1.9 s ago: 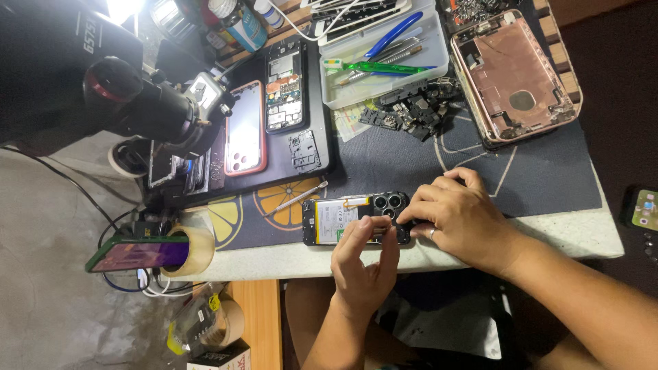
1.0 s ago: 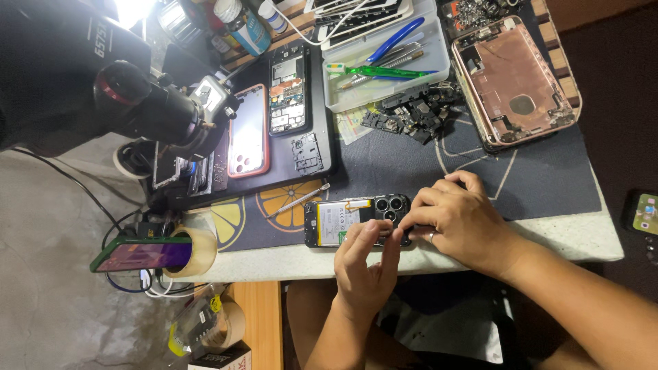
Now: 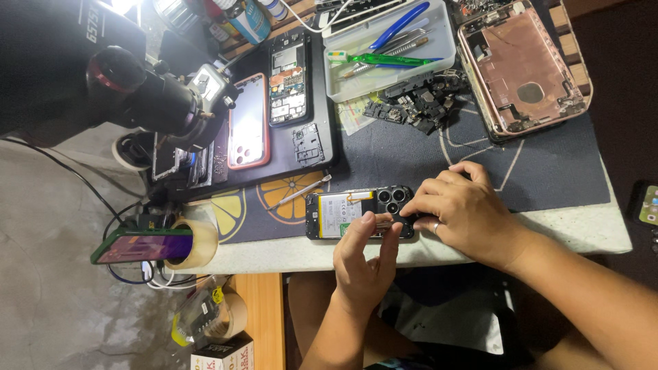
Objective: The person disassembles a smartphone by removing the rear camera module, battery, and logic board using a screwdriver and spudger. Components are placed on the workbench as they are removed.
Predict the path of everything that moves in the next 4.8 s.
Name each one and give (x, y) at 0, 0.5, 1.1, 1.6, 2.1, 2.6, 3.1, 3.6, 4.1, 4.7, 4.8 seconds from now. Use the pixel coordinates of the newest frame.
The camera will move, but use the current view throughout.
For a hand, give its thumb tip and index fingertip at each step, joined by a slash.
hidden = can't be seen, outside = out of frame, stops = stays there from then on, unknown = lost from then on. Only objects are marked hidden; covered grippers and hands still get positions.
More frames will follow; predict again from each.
precision screwdriver with red cap: (379, 227) (386, 225) (387, 227) (384, 228) (380, 225) (381, 226) (386, 226) (389, 223) (377, 227) (257, 237) (253, 239)
left hand: (396, 226)/(367, 218) (396, 228)/(379, 214) (400, 224)/(376, 215) (396, 225)/(371, 218) (395, 228)/(367, 218) (395, 226)/(370, 217) (399, 227)/(373, 217) (397, 227)/(376, 214) (393, 226)/(359, 219) (266, 233)/(218, 237) (258, 234)/(217, 237)
right hand: (416, 230)/(409, 213) (415, 230)/(408, 214) (415, 229)/(407, 211) (421, 227)/(405, 222) (416, 229)/(404, 212) (416, 230)/(406, 213) (417, 229)/(405, 212) (417, 229)/(404, 214) (414, 230)/(405, 215) (364, 205)/(367, 199) (340, 206)/(343, 201)

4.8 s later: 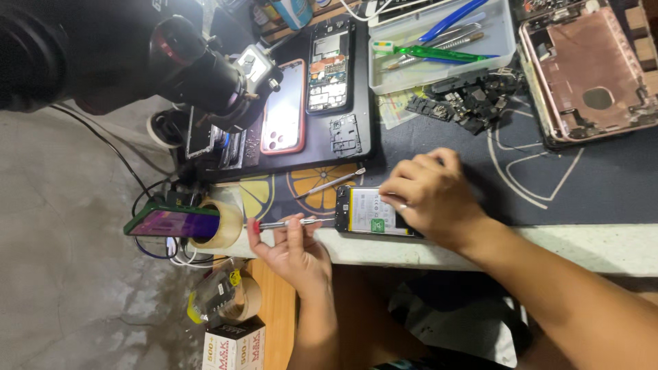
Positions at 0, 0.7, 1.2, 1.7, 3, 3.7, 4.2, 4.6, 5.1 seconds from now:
precision screwdriver with red cap: (289, 223) (298, 219) (298, 219) (298, 219) (433, 233) (454, 234) stops
left hand: (296, 218)/(254, 216) (303, 218)/(264, 210) (302, 217)/(263, 209) (301, 218)/(263, 212) (438, 235)/(421, 220) (453, 238)/(447, 228) (459, 230)/(448, 221) (463, 227)/(446, 221) (454, 231)/(446, 220)
right hand: (385, 200)/(388, 195) (354, 190)/(353, 191) (355, 192)/(353, 187) (356, 192)/(351, 188) (458, 239)/(451, 222) (460, 235)/(453, 226) stops

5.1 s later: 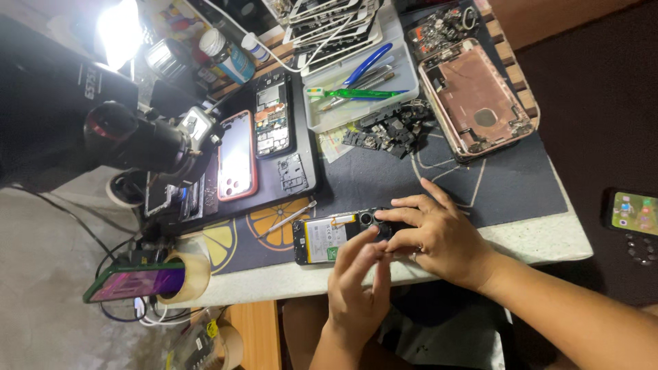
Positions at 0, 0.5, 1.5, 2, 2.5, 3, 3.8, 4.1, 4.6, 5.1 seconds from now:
precision screwdriver with red cap: (382, 255) (382, 256) (379, 256) (376, 255) (373, 256) (359, 258) (356, 260) (285, 247) (263, 252) (266, 254)
left hand: (386, 253)/(368, 246) (385, 257)/(372, 246) (387, 253)/(364, 243) (388, 255)/(365, 245) (384, 255)/(360, 246) (375, 255)/(340, 250) (374, 257)/(331, 255) (298, 245)/(251, 229) (257, 251)/(232, 232) (261, 253)/(236, 233)
right hand: (396, 253)/(392, 250) (397, 255)/(394, 249) (397, 257)/(393, 250) (395, 257)/(393, 249) (401, 254)/(393, 250) (401, 255)/(391, 249) (392, 257)/(396, 248) (374, 229)/(377, 220) (305, 229)/(304, 226) (303, 229)/(304, 231)

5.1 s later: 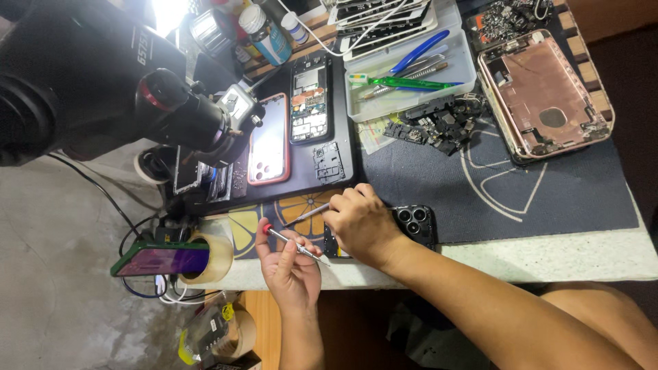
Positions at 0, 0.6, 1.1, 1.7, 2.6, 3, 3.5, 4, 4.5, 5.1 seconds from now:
precision screwdriver with red cap: (294, 244) (294, 244) (294, 245) (293, 245) (293, 245) (293, 245) (290, 245) (326, 246) (387, 244) (358, 248)
left hand: (290, 242)/(265, 220) (290, 242)/(265, 220) (291, 242)/(265, 220) (290, 242)/(264, 220) (291, 242)/(264, 220) (291, 242)/(265, 220) (288, 245)/(261, 222) (335, 248)/(287, 234) (403, 243)/(372, 239) (366, 250)/(326, 253)
right hand: (334, 221)/(335, 223) (331, 223)/(331, 224) (328, 232)/(331, 231) (330, 231)/(332, 230) (325, 231)/(329, 233) (325, 232)/(329, 234) (371, 201)/(349, 193) (445, 242)/(436, 203) (423, 267)/(426, 204) (424, 261)/(415, 201)

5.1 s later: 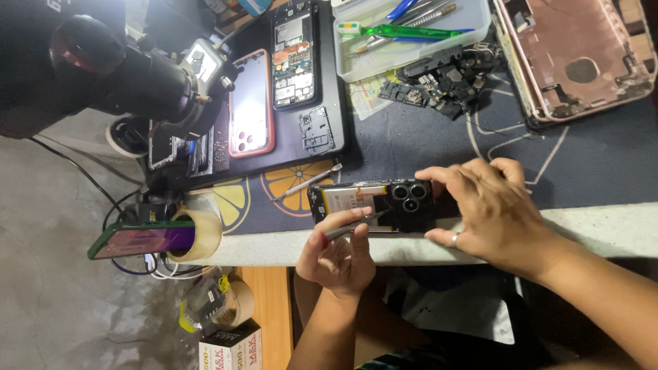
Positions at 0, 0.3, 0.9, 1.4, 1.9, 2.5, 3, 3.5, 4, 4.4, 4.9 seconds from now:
precision screwdriver with red cap: (352, 226) (348, 222) (345, 224) (343, 226) (345, 230) (352, 238) (370, 240) (376, 238) (379, 235) (375, 223) (374, 222)
left hand: (362, 226)/(314, 234) (362, 224)/(313, 227) (358, 229)/(306, 228) (358, 229)/(307, 230) (366, 236)/(309, 232) (379, 237)/(331, 240) (369, 252)/(352, 251) (362, 257)/(364, 243) (362, 257)/(367, 238) (364, 246)/(368, 226) (360, 251)/(371, 226)
right hand: (426, 236)/(418, 170) (431, 234)/(417, 167) (437, 230)/(426, 158) (445, 238)/(432, 170) (445, 238)/(433, 172) (444, 239)/(433, 178) (432, 230)/(427, 166) (430, 230)/(423, 165) (426, 228)/(422, 164) stops

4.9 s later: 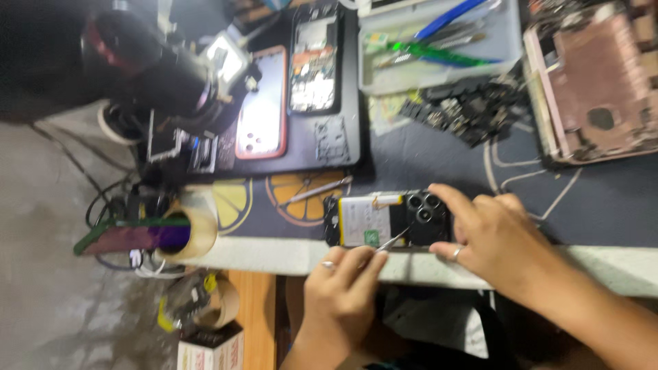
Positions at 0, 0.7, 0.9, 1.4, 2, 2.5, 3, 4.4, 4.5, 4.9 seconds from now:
precision screwdriver with red cap: (385, 246) (380, 233) (376, 228) (404, 237) (415, 238) (408, 240) (409, 243) (399, 247) (404, 255) (378, 241)
black camera cover plate with three lenses: (428, 218) (428, 218) (428, 218) (428, 218) (428, 218) (428, 218) (428, 218) (431, 218) (427, 222) (406, 232)
left hand: (368, 274)/(382, 249) (361, 246)/(363, 235) (392, 254)/(366, 227) (403, 245)/(396, 230) (390, 244)/(390, 221) (400, 248)/(400, 240) (400, 249)/(399, 242) (396, 243)/(375, 214) (399, 252)/(385, 216) (384, 243)/(383, 230)
right hand: (429, 253)/(428, 185) (428, 252)/(428, 186) (428, 252)/(427, 185) (428, 255)/(427, 187) (430, 255)/(429, 187) (431, 257)/(426, 186) (428, 257)/(427, 186) (444, 209)/(432, 192) (439, 214)/(426, 198) (428, 226)/(411, 219)

